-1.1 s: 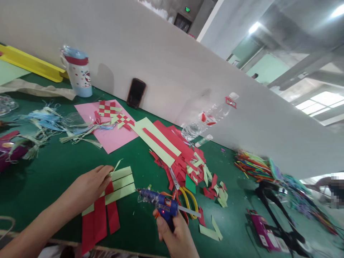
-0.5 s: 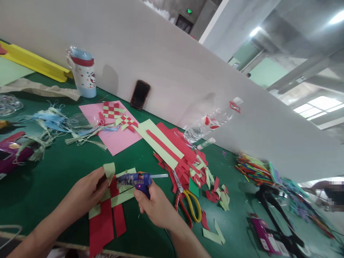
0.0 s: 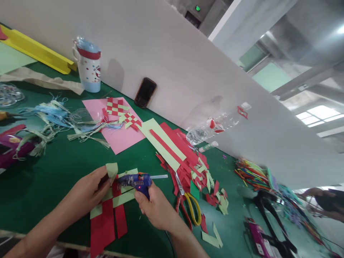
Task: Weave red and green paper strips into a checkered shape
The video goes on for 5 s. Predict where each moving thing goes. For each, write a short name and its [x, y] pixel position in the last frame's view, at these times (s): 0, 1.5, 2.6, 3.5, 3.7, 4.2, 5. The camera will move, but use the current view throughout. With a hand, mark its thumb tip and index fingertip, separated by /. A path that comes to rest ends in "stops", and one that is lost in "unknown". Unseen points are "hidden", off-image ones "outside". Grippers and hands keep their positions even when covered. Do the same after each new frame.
blue hot glue gun: [139, 182] [139, 182] [137, 180] [147, 181] [163, 183] [191, 209] [196, 187]
left hand: [113, 178]/[107, 184] [113, 178]/[107, 185] [113, 178]/[109, 184] [113, 178]/[108, 184] [115, 182]/[113, 182] [109, 182]/[115, 186] [101, 188]/[101, 185]
right hand: [135, 192]/[134, 188] [135, 193]/[133, 183] [134, 190]/[133, 181] [143, 189]/[143, 189] [160, 189]/[157, 198] [190, 221]/[182, 218] [195, 189]/[194, 174]

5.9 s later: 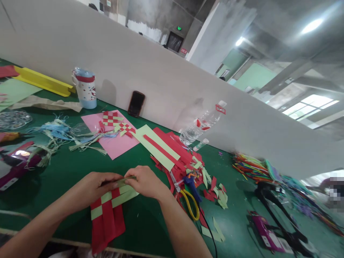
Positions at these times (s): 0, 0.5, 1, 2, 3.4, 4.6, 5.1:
red and green woven paper piece: [109, 204] [113, 202] [116, 187] [118, 192] [120, 192] stops
left hand: [119, 183]/[125, 180] [118, 180]/[117, 185] [109, 169]/[108, 173] [102, 204]/[117, 191] [109, 199]/[123, 195] [100, 221]/[116, 211] [112, 219]/[129, 190]
right hand: [124, 181]/[122, 181] [126, 176]/[123, 173] [136, 177]/[133, 175] [117, 212]/[129, 184] [120, 215]/[129, 189] [125, 228]/[124, 216] [129, 214]/[127, 203]

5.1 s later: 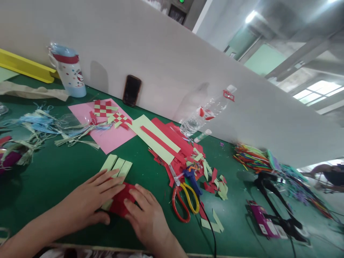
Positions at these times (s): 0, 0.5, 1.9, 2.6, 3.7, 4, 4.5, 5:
left hand: [108, 215]/[125, 186] [108, 217]/[126, 185] [96, 236]/[113, 208] [90, 248]/[106, 209] [111, 232]/[125, 196] [107, 210]/[118, 189] [108, 198]/[119, 186] [103, 183]/[115, 182]
right hand: [125, 212]/[123, 201] [122, 215]/[122, 203] [122, 228]/[119, 211] [129, 226]/[127, 215] [125, 220]/[125, 204] [129, 192]/[127, 180] [123, 188]/[122, 175] [123, 188]/[121, 176]

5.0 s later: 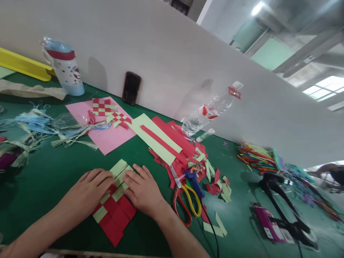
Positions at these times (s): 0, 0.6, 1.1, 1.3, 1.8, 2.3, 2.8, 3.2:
left hand: [102, 186]/[113, 184] [103, 184]/[113, 184] [96, 196]/[109, 190] [103, 228]/[117, 207] [101, 231]/[115, 210] [99, 230]/[115, 208] [103, 231]/[115, 210] [103, 230]/[116, 209]
right hand: [122, 190]/[120, 178] [125, 187]/[124, 176] [131, 188]/[127, 176] [122, 205]/[119, 191] [133, 193]/[129, 181] [130, 190]/[130, 179] [130, 182]/[130, 177] [130, 191]/[127, 189]

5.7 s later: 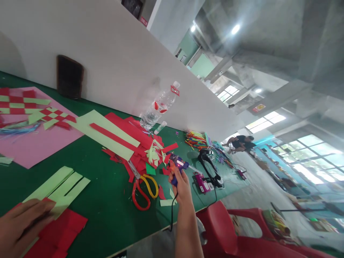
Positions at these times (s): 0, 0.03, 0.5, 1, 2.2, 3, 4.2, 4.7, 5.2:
blue hot glue gun: [178, 164] [178, 164] [164, 166] [152, 188] [171, 223] [152, 229] [165, 219] [168, 221] [179, 218]
red and green woven paper piece: hidden hidden hidden [41, 221] [69, 227] stops
small red paper scrap: hidden hidden hidden hidden [136, 182] [142, 202] [137, 218] [135, 214] [135, 195]
right hand: [174, 166]/[171, 167] [173, 167]/[170, 167] [161, 171]/[156, 169] [150, 195]/[139, 194] [167, 239]/[148, 227] [144, 248]/[145, 214] [159, 231]/[147, 224] [163, 233]/[149, 225] [173, 230]/[157, 220]

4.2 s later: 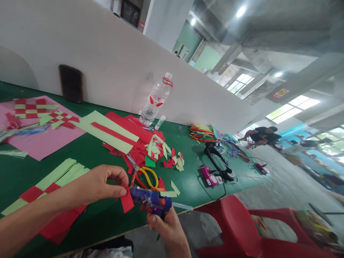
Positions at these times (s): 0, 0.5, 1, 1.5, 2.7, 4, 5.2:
blue hot glue gun: [153, 200] [155, 201] [164, 198] [162, 199] [211, 207] [185, 207] [114, 187]
small red paper scrap: [127, 200] [125, 197] [126, 180] [130, 188] hidden hidden hidden
left hand: [129, 189]/[124, 190] [126, 186]/[124, 181] [130, 173]/[128, 167] [136, 176]/[136, 175] [160, 178]/[159, 170] [145, 134]/[143, 128] [55, 196]/[67, 189]
right hand: [150, 215]/[142, 210] [153, 216]/[144, 211] [163, 213]/[152, 206] [164, 215]/[152, 211] [205, 216]/[193, 211] [184, 220]/[173, 215] [108, 196]/[108, 201]

